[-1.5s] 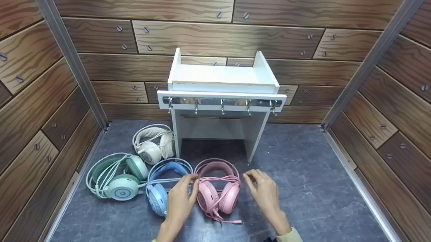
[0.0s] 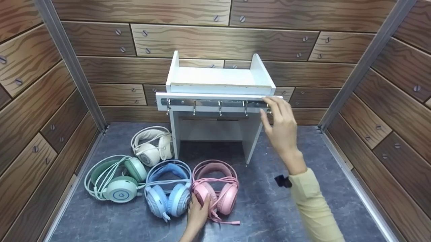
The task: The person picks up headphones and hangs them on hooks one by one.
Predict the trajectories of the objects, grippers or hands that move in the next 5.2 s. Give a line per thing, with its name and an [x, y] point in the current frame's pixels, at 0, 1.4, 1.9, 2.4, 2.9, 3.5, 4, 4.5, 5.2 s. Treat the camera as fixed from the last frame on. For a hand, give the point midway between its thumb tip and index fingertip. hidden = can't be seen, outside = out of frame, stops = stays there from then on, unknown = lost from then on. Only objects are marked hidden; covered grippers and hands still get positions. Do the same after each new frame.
pink headphones: [215, 187] [218, 186] [221, 186] [223, 187] [221, 187] [220, 184] [219, 183] [218, 181] [220, 178]
left hand: [207, 195] [214, 194] [216, 195] [216, 196] [215, 196] [212, 195] [212, 193] [210, 192] [209, 190]
right hand: [267, 107] [256, 95] unknown

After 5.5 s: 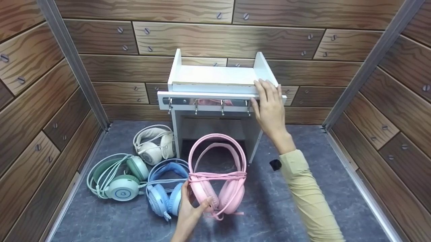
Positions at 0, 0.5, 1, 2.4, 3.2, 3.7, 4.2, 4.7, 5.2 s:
pink headphones: [218, 176] [213, 174] [208, 172] [186, 166] [175, 161] [171, 157] [171, 154] stops
left hand: [208, 190] [204, 187] [199, 186] [179, 182] [170, 179] [166, 176] [166, 173] stops

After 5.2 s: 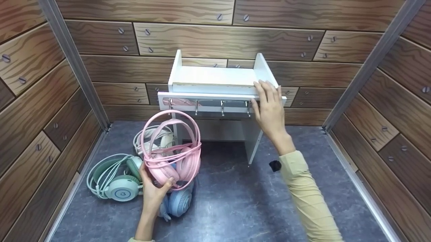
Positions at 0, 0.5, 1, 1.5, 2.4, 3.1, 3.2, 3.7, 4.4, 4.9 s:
pink headphones: [172, 152] [171, 150] [171, 146] [172, 143] stops
left hand: [168, 171] [167, 169] [167, 163] [169, 160] [167, 159] [164, 166] [164, 167] [160, 173] [156, 185] [155, 192]

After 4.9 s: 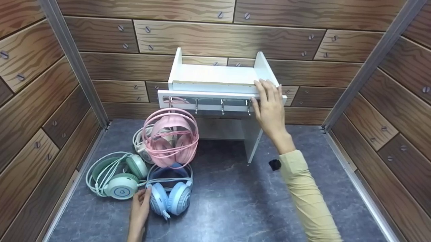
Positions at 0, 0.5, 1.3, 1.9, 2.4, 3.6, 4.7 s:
blue headphones: [170, 187] [170, 187] [171, 188] [177, 191] [183, 193] [205, 196] [207, 189]
left hand: [154, 190] [157, 193] [163, 194] [169, 196] [174, 198] [195, 200] [196, 196]

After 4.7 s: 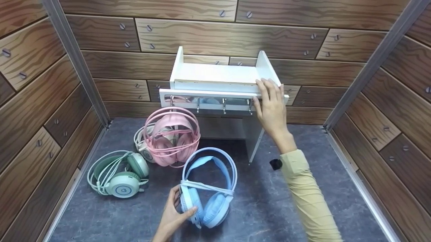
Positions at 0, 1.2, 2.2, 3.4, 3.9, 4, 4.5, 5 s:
blue headphones: [208, 188] [200, 174] [197, 157] [196, 147] [196, 145] [196, 145] [199, 145] [200, 145]
left hand: [197, 195] [191, 187] [187, 172] [191, 165] [190, 164] [190, 164] [191, 166] [186, 165]

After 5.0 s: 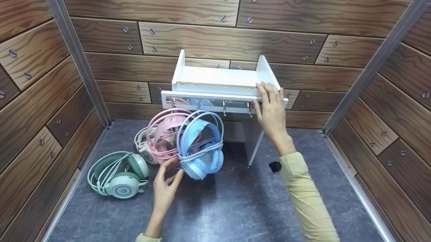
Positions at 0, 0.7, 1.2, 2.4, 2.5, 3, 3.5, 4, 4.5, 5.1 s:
mint green headphones: [119, 175] [119, 175] [119, 175] [118, 173] [118, 173] [113, 174] [108, 174] [111, 173] [112, 174] [114, 175]
left hand: [186, 167] [160, 172] [128, 177] [123, 187] [123, 187] [116, 189] [112, 192] [110, 193] [110, 194] [111, 198]

